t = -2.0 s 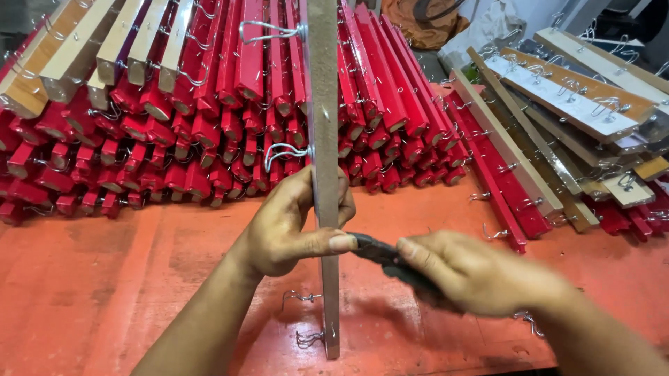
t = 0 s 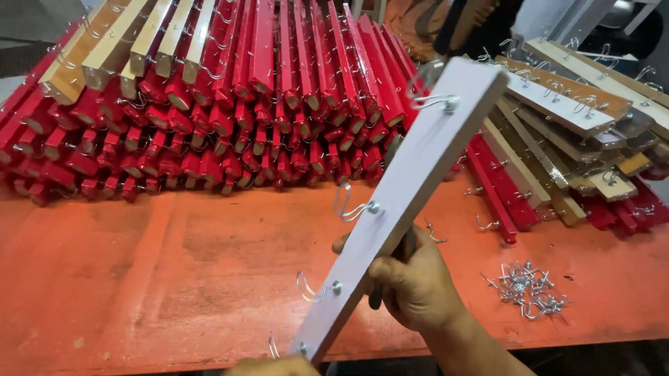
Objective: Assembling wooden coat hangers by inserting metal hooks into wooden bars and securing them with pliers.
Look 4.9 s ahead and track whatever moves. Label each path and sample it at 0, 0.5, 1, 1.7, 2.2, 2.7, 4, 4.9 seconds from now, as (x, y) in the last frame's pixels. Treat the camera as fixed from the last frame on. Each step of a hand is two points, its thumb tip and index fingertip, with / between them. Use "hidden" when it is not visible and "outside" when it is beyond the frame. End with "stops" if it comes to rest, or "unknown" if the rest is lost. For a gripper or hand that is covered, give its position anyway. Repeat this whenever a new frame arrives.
wooden hanger bar with metal hooks: (392, 214) (317, 312) (304, 334) (288, 342) (281, 339) (279, 331) (277, 347) (322, 339)
pliers with teal handles: (397, 261) (344, 303) (332, 317) (318, 322) (313, 324) (346, 340) (336, 353) (348, 341)
left hand: (317, 354)/(323, 357) (264, 292)/(256, 320) outside/(298, 300) (308, 368)/(301, 301) (305, 356)/(295, 325) (303, 345)/(294, 315) (290, 343)/(297, 306) (268, 257)/(300, 262)
right hand: (361, 267)/(351, 244) outside/(307, 319) (292, 374)/(301, 327) outside/(281, 330) outside/(286, 328) (351, 355)/(346, 351) (334, 360)/(311, 354) outside/(316, 330)

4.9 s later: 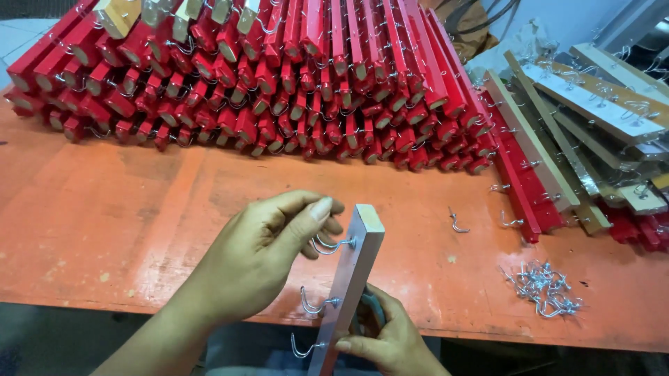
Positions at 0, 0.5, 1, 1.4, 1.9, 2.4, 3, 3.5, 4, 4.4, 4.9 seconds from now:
wooden hanger bar with metal hooks: (343, 303) (327, 305) (319, 316) (302, 307) (305, 306) (300, 295) (298, 298) (281, 260) (320, 236) (324, 237) (344, 159)
pliers with teal handles: (369, 308) (354, 304) (346, 311) (393, 271) (376, 257) (362, 244) (332, 282) (335, 311) (379, 281) (378, 252) (400, 170)
left hand: (321, 204)/(343, 218) (339, 266)/(352, 217) (352, 280)/(340, 243) (333, 274)/(318, 238) (336, 272)/(318, 244) (331, 258)/(315, 225) (328, 254)/(312, 217) (266, 155)/(258, 107) (291, 161)/(283, 121) (336, 220)/(329, 216) (340, 191)/(347, 196)
right hand: (335, 343)/(336, 294) (322, 347)/(323, 289) (310, 353)/(309, 304) (408, 299)/(389, 273) (391, 285)/(386, 281) (377, 247)/(406, 275) (345, 288)/(319, 303) (315, 367)/(311, 328) (336, 330)/(351, 310) (331, 298)/(340, 272) (350, 205)/(356, 185)

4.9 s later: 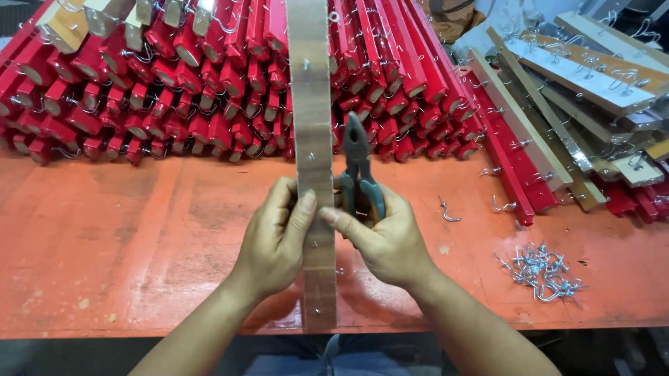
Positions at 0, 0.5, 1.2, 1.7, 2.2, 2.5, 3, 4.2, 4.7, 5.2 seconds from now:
wooden hanger bar with metal hooks: (314, 162) (283, 115) (260, 127) (260, 131) (250, 130) (259, 134) (255, 133) (261, 134) (265, 137) (252, 132)
pliers with teal handles: (359, 175) (335, 214) (319, 179) stops
left hand: (311, 197)/(321, 201) (278, 152)/(292, 156) (260, 159)/(269, 162) (260, 161)/(268, 175) (253, 162)/(262, 175) (257, 164)/(265, 180) (254, 163)/(264, 179) (260, 166)/(265, 181) (261, 164)/(267, 184) (250, 157)/(255, 179)
right hand: (323, 210)/(330, 187) (336, 234)/(337, 209) (302, 214)/(311, 233) (312, 222)/(308, 222) (306, 226)/(306, 223) (304, 230)/(310, 238) (307, 232)/(304, 223) (305, 224)/(312, 241) (307, 231)/(300, 231) (301, 233)/(300, 224)

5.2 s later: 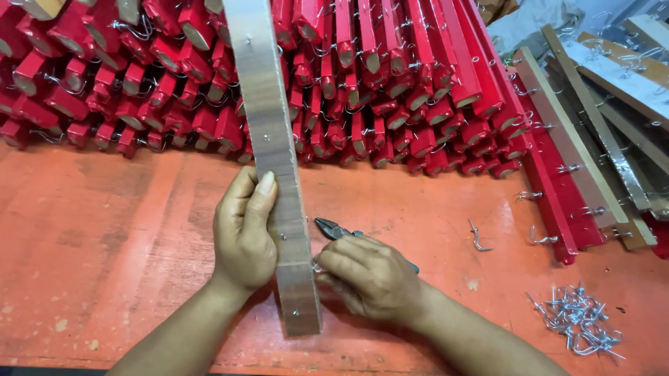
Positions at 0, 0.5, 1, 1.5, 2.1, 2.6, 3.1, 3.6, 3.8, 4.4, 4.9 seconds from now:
wooden hanger bar with metal hooks: (272, 146) (277, 150) (265, 149) (275, 153) (303, 206) (285, 248) (317, 276) (317, 281) (319, 283) (317, 282) (307, 283)
left hand: (267, 178)/(271, 204) (272, 185)/(272, 212) (264, 184)/(267, 208) (274, 193)/(275, 214) (235, 191)/(269, 188) (285, 186)/(297, 198) (336, 231)/(319, 248) (338, 237)/(323, 253) (341, 241)/(322, 254) (339, 238)/(329, 253) (333, 234)/(331, 252)
right hand: (322, 275)/(320, 260) (321, 274)/(323, 277) (321, 267)/(327, 272) (326, 263)/(333, 277) (317, 295)/(331, 290) (289, 364)/(308, 346) (383, 208)/(390, 202) (386, 205)/(380, 210) (386, 202)/(380, 219) (383, 199)/(378, 222) (389, 208)/(396, 194)

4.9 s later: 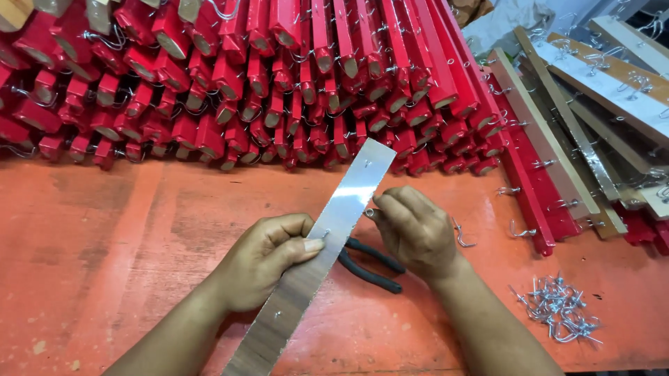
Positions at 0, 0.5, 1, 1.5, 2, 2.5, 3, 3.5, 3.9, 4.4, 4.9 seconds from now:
wooden hanger bar with metal hooks: (295, 290) (304, 288) (294, 292) (300, 291) (300, 289) (290, 296) (306, 291) (311, 290) (304, 269) (270, 245) (377, 117)
left hand: (319, 240)/(317, 258) (325, 241)/(315, 258) (320, 242)/(320, 261) (324, 244)/(312, 262) (325, 244)/(316, 258) (318, 244)/(316, 264) (328, 243)/(299, 258) (330, 247)/(304, 260) (314, 229)/(317, 240) (245, 184)/(263, 196) (276, 98)/(283, 89)
right hand: (373, 212)/(379, 198) (368, 206)/(366, 222) (372, 221)/(376, 207) (372, 210)/(370, 218) (374, 211)/(371, 215) (375, 218)/(376, 215) (363, 203)/(366, 216) (370, 201)/(368, 222) (357, 215)/(342, 236) (285, 332)/(314, 329) (386, 126)/(400, 160)

